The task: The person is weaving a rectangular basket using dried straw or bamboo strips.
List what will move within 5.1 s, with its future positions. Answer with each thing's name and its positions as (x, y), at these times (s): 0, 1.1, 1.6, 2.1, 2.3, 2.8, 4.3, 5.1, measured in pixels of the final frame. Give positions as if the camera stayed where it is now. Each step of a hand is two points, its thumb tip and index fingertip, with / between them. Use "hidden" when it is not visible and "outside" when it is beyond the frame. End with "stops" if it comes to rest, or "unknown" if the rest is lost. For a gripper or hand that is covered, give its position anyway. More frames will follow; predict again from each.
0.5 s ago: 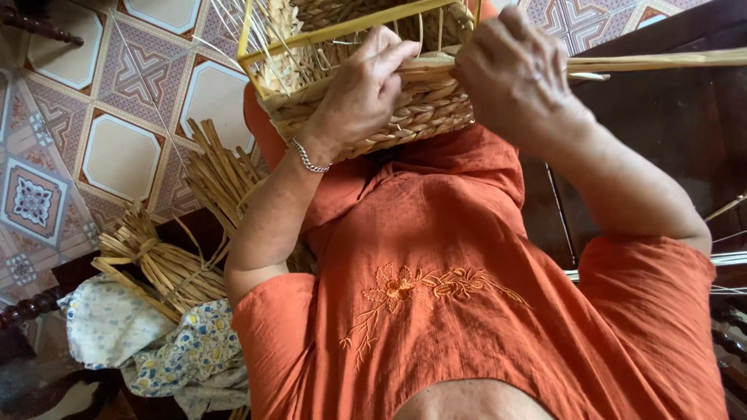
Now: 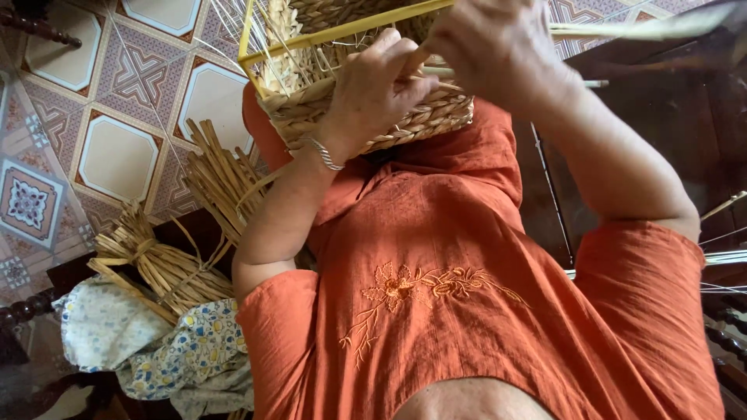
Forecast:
long dried straw strand: (572, 31) (561, 98) (546, 117) (518, 140) (519, 141) (523, 145) (504, 73) (502, 82)
flat pale straw strand: hidden hidden hidden (479, 50) (465, 52) (492, 63) outside (367, 78)
left hand: (423, 74)/(413, 75) (411, 36)/(425, 2) (416, 66)/(442, 34) (444, 63)/(439, 39) (435, 71)/(426, 78) (437, 44)/(458, 9) (434, 63)/(444, 44) (441, 46)/(447, 31)
right hand: (444, 36)/(456, 41) (460, 84)/(484, 67) (465, 72)/(478, 62) (470, 57)/(490, 46) (459, 59)/(494, 53) (483, 81)/(521, 65) (473, 16)/(487, 7) (497, 14)/(494, 15)

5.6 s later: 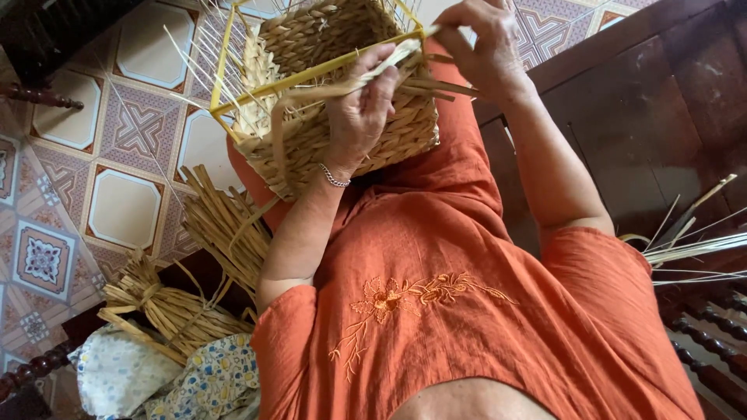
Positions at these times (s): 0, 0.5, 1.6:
long dried straw strand: (461, 90) (477, 92) (494, 96)
flat pale straw strand: (350, 85) (396, 67) (517, 52)
left hand: (391, 71)/(393, 49) (393, 72)/(397, 58) (404, 71)/(412, 26)
right hand: (449, 28)/(447, 17) (471, 40)/(463, 3) (460, 57)/(474, 50)

